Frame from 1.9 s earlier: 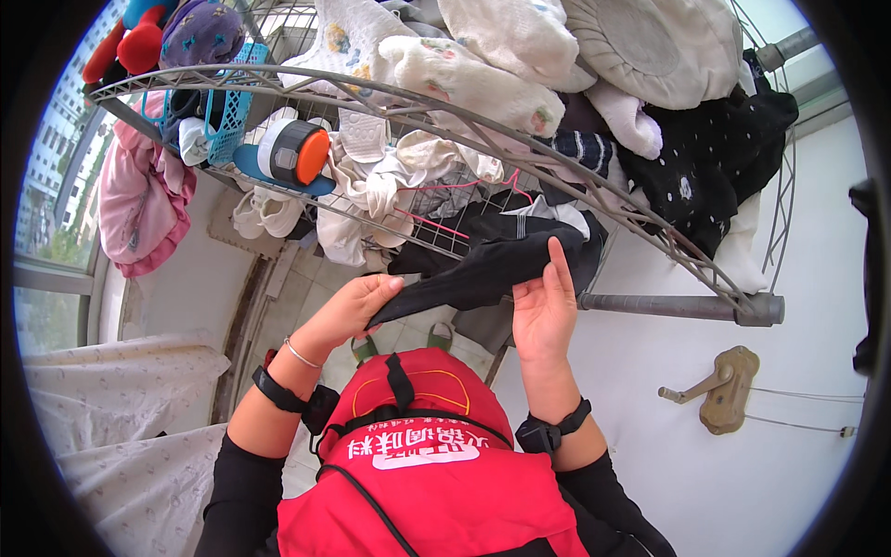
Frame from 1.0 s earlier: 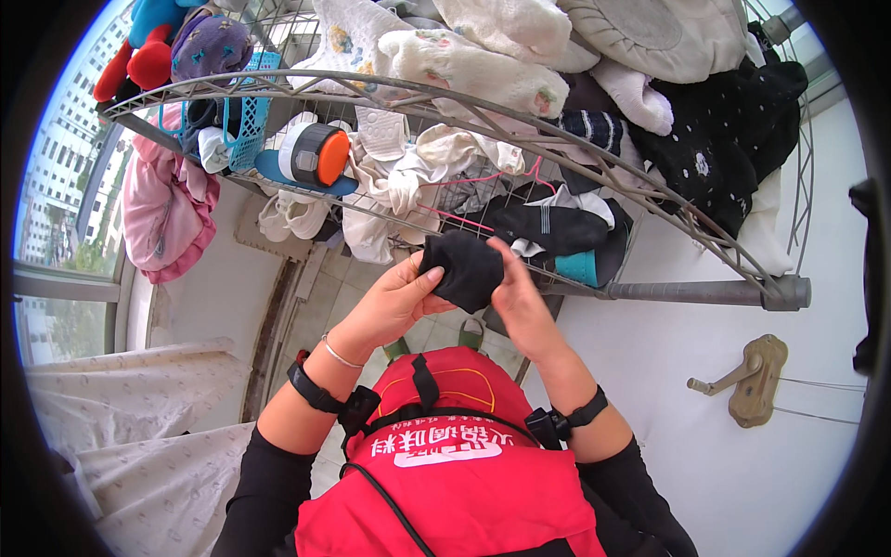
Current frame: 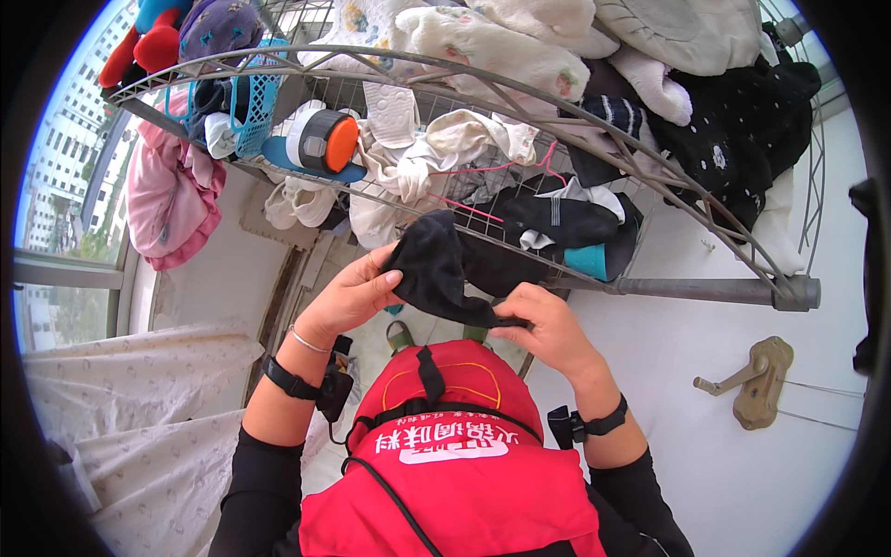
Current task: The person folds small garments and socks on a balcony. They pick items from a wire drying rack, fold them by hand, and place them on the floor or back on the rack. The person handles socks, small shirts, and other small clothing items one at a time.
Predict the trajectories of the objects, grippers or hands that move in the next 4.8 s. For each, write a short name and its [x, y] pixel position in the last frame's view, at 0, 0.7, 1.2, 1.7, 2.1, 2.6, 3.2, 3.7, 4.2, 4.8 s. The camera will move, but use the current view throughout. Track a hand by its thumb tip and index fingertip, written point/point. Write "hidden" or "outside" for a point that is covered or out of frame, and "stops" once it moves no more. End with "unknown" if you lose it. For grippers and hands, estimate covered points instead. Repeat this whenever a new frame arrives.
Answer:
plain black sock: [434, 276] [488, 280] [483, 289] [464, 292] [468, 285] [467, 286] [459, 291] [386, 315] [297, 343] hidden
charcoal ankle sock: [519, 214] [519, 214] [519, 214] [519, 214] [519, 214] [519, 214] [519, 214] [519, 214] [519, 214] [518, 272]
left hand: [398, 273]/[421, 243] [419, 297]/[436, 300] [463, 337]/[478, 264] [459, 271]/[467, 285] [442, 254]/[455, 271] [438, 245]/[454, 263] [401, 240]/[424, 249] [362, 274]/[379, 277] [281, 332]/[275, 338] [380, 322]/[373, 270]
right hand: [495, 335]/[500, 315] [546, 255]/[541, 240] [502, 273]/[487, 279] [490, 286]/[494, 265] [525, 265]/[517, 268] [474, 334]/[470, 335] [515, 329]/[510, 331] [517, 306]/[509, 303] [565, 197]/[575, 180] [547, 288]/[541, 284]

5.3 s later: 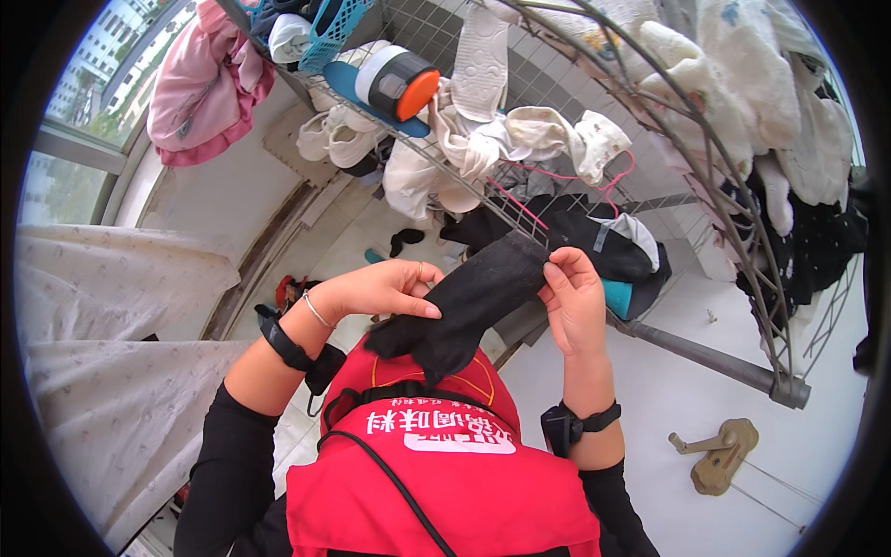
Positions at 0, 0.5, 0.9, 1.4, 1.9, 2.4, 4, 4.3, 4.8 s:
charcoal ankle sock: [471, 299] [296, 297] hidden hidden hidden hidden hidden hidden hidden
black sock with grey stripes: [610, 248] [610, 248] [610, 248] [517, 277] [534, 152] stops
light grey sock: [635, 233] [635, 233] [635, 233] [635, 233] [604, 239] [602, 239] hidden hidden hidden
black sock with yellow emblem: hidden hidden hidden hidden hidden hidden [606, 241] [606, 233] [524, 274]
left hand: [438, 313]/[450, 301] [283, 309]/[278, 300] [328, 289]/[327, 282] [482, 261]/[503, 246] [532, 184]/[508, 154] [442, 332]/[441, 326] [376, 274]/[375, 263] [428, 267]/[433, 256] [487, 318]/[519, 272]
right hand: [549, 267]/[553, 257] [581, 291]/[576, 277] [608, 274]/[629, 259] [519, 304]/[536, 265] [592, 263]/[602, 248] [609, 273]/[614, 249] [605, 255]/[614, 243] [599, 243]/[604, 237] [508, 318]/[511, 309]

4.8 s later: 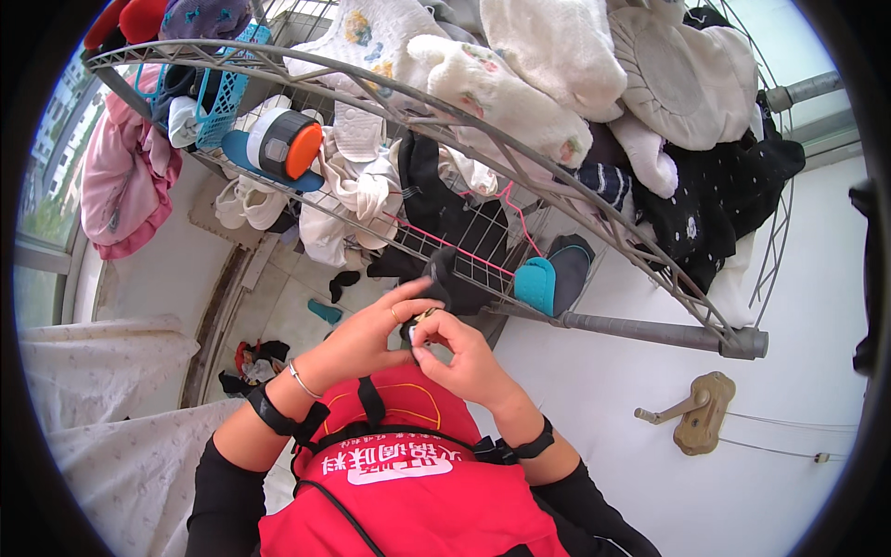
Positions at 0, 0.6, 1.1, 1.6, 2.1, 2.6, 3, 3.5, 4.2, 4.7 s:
black sock with yellow emblem: [433, 299] [314, 307] [306, 320] [333, 317] [326, 328] [325, 326] [357, 335] [376, 303] [462, 223] [432, 225]
teal and grey sock: [550, 278] [535, 277] [552, 268] [620, 244] [582, 228] stops
blue sock: hidden hidden [526, 283] [526, 283] [525, 284] [562, 268] [481, 305] [479, 289] [495, 236] [465, 238]
left hand: [411, 348]/[427, 299] [261, 288]/[310, 295] [273, 333]/[298, 312] [314, 309]/[323, 310] [312, 322]/[319, 324] [314, 320]/[321, 322] [394, 319]/[405, 303] [416, 269]/[416, 273] [478, 231]/[471, 216] [447, 228]/[438, 213]
right hand: [427, 345]/[427, 336] [540, 292]/[547, 275] [555, 284]/[571, 252] [613, 246]/[637, 231] [537, 278]/[544, 276] [581, 257]/[578, 260] [575, 266]/[565, 282] [556, 278]/[560, 264] [525, 284]/[521, 286] [562, 284]/[561, 272]

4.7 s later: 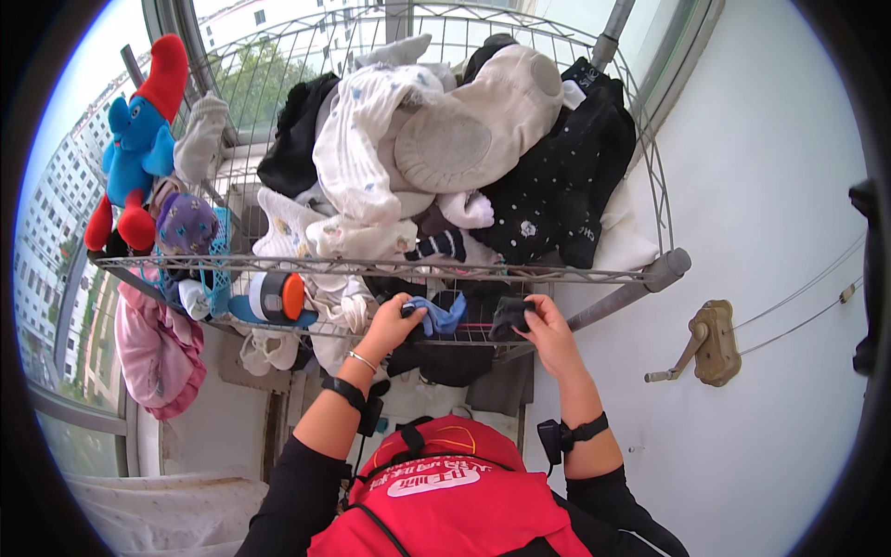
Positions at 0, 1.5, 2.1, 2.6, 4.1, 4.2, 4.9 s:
dark grey sock: [511, 317] [395, 394] [389, 395] [401, 404] [367, 446] [361, 449] [351, 453]
black crew sock: [502, 300] [502, 300] [458, 320] [429, 361] [404, 408] [391, 408] [367, 412]
left hand: [424, 312]/[414, 303] [396, 368]/[395, 368] [404, 371]/[398, 348] [412, 351]/[423, 363] [370, 409]/[369, 430] [366, 410]/[367, 429] [349, 419]/[353, 435]
right hand: [526, 311]/[522, 303] [508, 330]/[506, 329] [482, 315]/[476, 310] [451, 360]/[439, 343] [450, 390]/[448, 390] [458, 385]/[452, 383] [480, 366]/[473, 363]

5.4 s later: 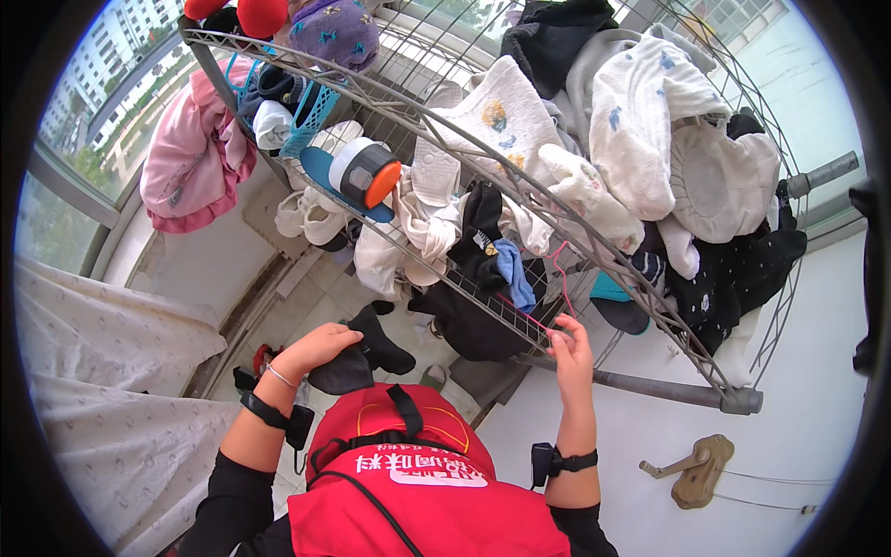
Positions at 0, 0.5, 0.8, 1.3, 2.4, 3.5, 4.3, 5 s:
black sock with grey stripes: [482, 212] [480, 210] [520, 243] [498, 206] [556, 335] [320, 457] [313, 377] [325, 383]
blue sock: [514, 274] [522, 288] [526, 295] [521, 303] hidden hidden [312, 372] [308, 378]
dark grey sock: [340, 372] [327, 370] [304, 369] [299, 365] [309, 395] [268, 506] [286, 438] [299, 454]
black crew sock: [380, 343] [365, 339] [340, 338] [336, 333] [329, 354] [253, 480] [276, 422] [299, 435]
white patterned sock: [528, 227] [528, 227] [510, 219] [480, 207] [581, 241] hidden [304, 366] [332, 370]
cream sock: [434, 230] [434, 230] [434, 230] [434, 230] [523, 276] [310, 467] [305, 376] [322, 396]
left hand: [359, 335]/[351, 353] [342, 331]/[333, 350] [316, 331]/[311, 351] [310, 326]/[306, 347] [303, 354]/[304, 374] [246, 495]/[258, 497] [271, 438]/[277, 434] [289, 448]/[295, 450]
right hand: [552, 333]/[556, 318] [470, 258]/[503, 210] [525, 248]/[537, 225] [486, 248]/[512, 203] [565, 288]/[572, 259] [316, 456]/[311, 440] [306, 370]/[311, 368] [326, 358]/[326, 355]

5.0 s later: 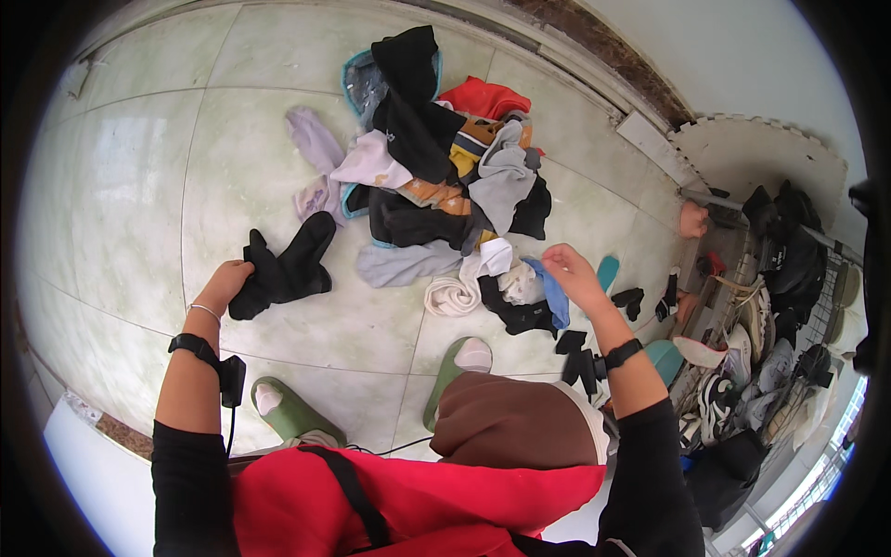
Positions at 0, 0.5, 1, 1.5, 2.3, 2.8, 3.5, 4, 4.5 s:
dark grey sock: [255, 295] [227, 287] [226, 283] [224, 281] hidden hidden hidden hidden hidden
black crew sock: [292, 263] [268, 259] [265, 257] [270, 258] hidden hidden hidden hidden hidden
white patterned sock: [519, 283] [541, 271] [623, 268] [626, 294] hidden hidden hidden hidden hidden
left hand: [250, 266]/[254, 276] [223, 257]/[228, 265] [218, 250]/[216, 259] [207, 252]/[201, 241] unknown
right hand: [545, 265]/[545, 257] [572, 276]/[560, 267] [647, 251]/[642, 244] [665, 330]/[655, 316] unknown

